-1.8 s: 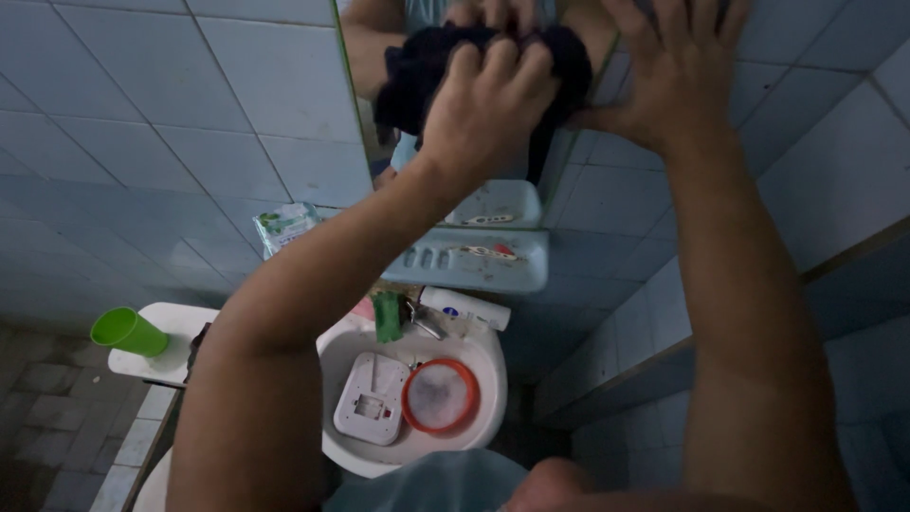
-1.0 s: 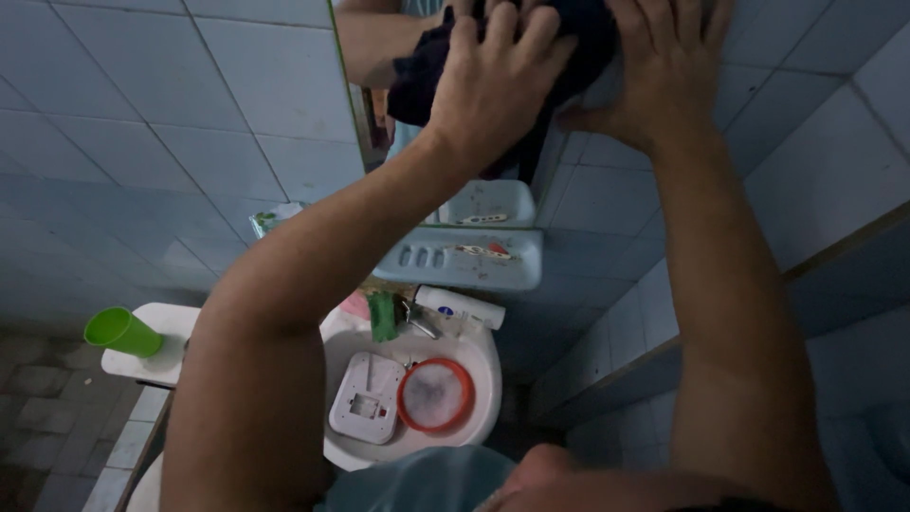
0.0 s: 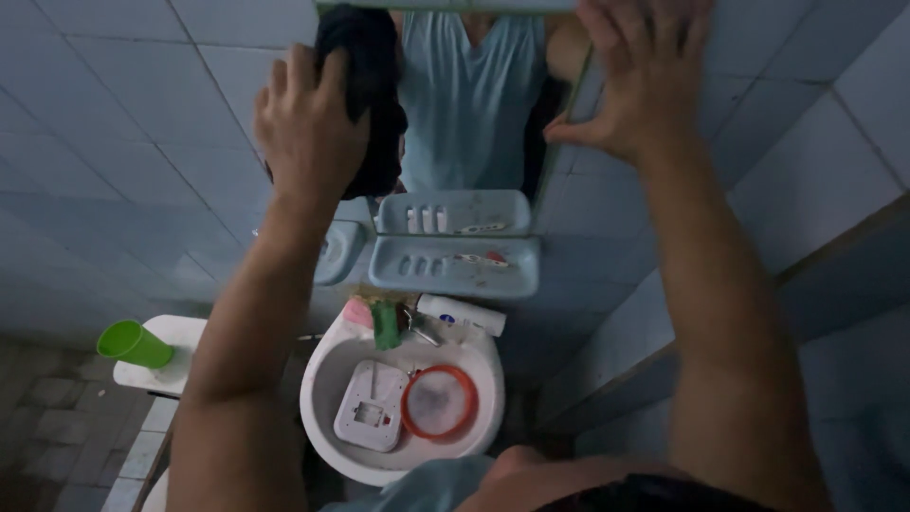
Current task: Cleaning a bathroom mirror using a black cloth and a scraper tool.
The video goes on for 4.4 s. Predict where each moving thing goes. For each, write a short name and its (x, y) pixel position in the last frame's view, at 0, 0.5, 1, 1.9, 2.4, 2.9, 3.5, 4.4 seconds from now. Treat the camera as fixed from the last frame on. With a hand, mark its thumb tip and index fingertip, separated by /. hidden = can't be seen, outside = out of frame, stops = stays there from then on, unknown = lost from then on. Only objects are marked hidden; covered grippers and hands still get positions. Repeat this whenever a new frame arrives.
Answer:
black cloth: (355, 111) (507, 124) (373, 138) (423, 165) (426, 177) (483, 187) (417, 197) (494, 185)
left hand: (365, 94)/(342, 53) (539, 113)/(551, 86) (375, 133)/(364, 108) (426, 158)/(430, 137) (442, 178)/(446, 159) (503, 188)/(515, 170) (437, 199)/(441, 185) (520, 185)/(537, 166)
right hand: (563, 130)/(588, 20) (563, 107)/(587, 15) (566, 135)/(591, 26) (569, 135)/(594, 23) (568, 144)/(594, 21) (579, 134)/(603, 36) (578, 148)/(606, 32) (583, 129)/(609, 29)

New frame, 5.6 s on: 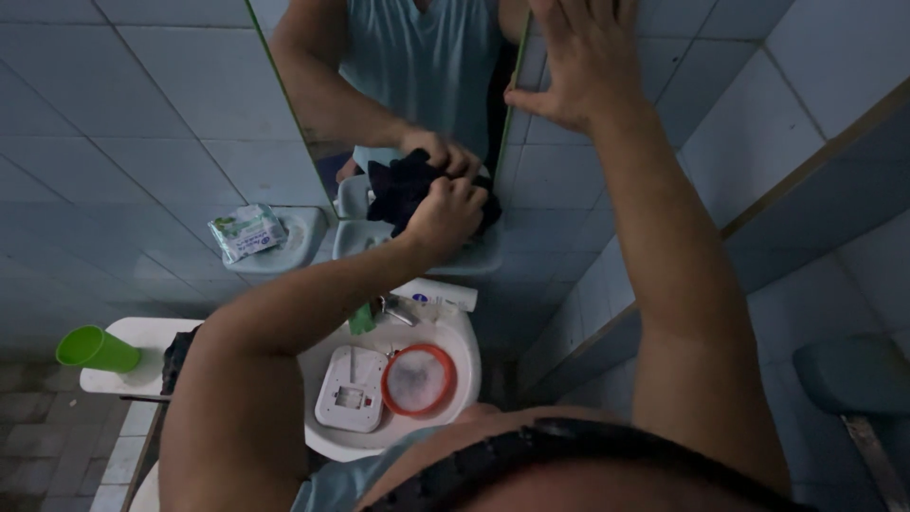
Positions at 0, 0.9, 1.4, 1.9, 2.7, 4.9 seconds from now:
black cloth: (429, 202) (349, 222) (286, 114) (308, 188) (333, 173) (304, 200)
left hand: (457, 233)/(462, 210) (377, 233)/(378, 229) (276, 106)/(274, 87) (324, 197)/(330, 191) (350, 175)/(367, 160) (327, 218)/(339, 208)

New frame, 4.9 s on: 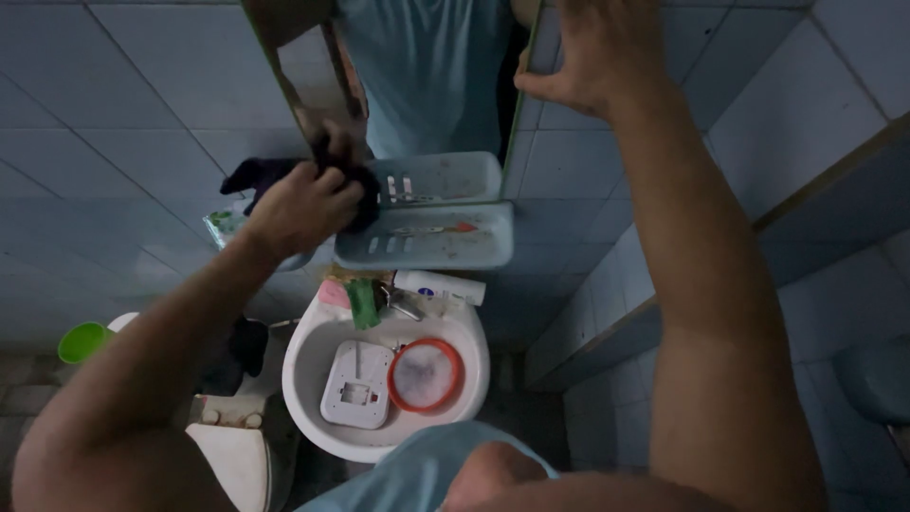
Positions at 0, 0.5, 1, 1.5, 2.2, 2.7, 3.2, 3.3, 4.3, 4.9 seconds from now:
black cloth: (306, 195) (308, 209) (333, 211) (323, 219) (400, 210) (336, 230) (352, 149) (331, 99) (236, 112) (362, 129)
left hand: (329, 213)/(341, 202) (349, 227)/(350, 217) (369, 236)/(374, 222) (365, 232)/(363, 226) (434, 238)/(438, 220) (368, 234)/(364, 222) (345, 144)/(345, 119) (316, 97)/(312, 59) (126, 125)/(183, 94) (409, 144)/(387, 96)

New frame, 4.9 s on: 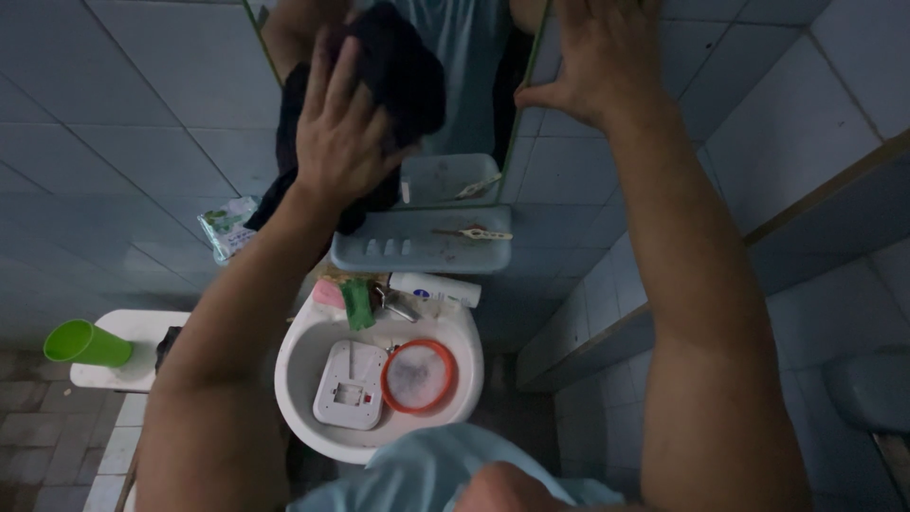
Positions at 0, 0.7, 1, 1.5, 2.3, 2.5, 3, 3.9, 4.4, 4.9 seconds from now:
black cloth: (363, 125) (385, 107) (359, 153) (404, 114) (428, 98) (385, 107) (441, 86) (444, 103) (355, 106) (360, 102)
left hand: (410, 140)/(389, 91) (401, 95)/(403, 72) (369, 144)/(372, 140) (433, 111)/(444, 87) (445, 89)/(462, 67) (390, 73)/(391, 49) (459, 65)/(475, 43) (463, 107)/(472, 93) (365, 86)/(361, 62) (357, 63)/(363, 36)

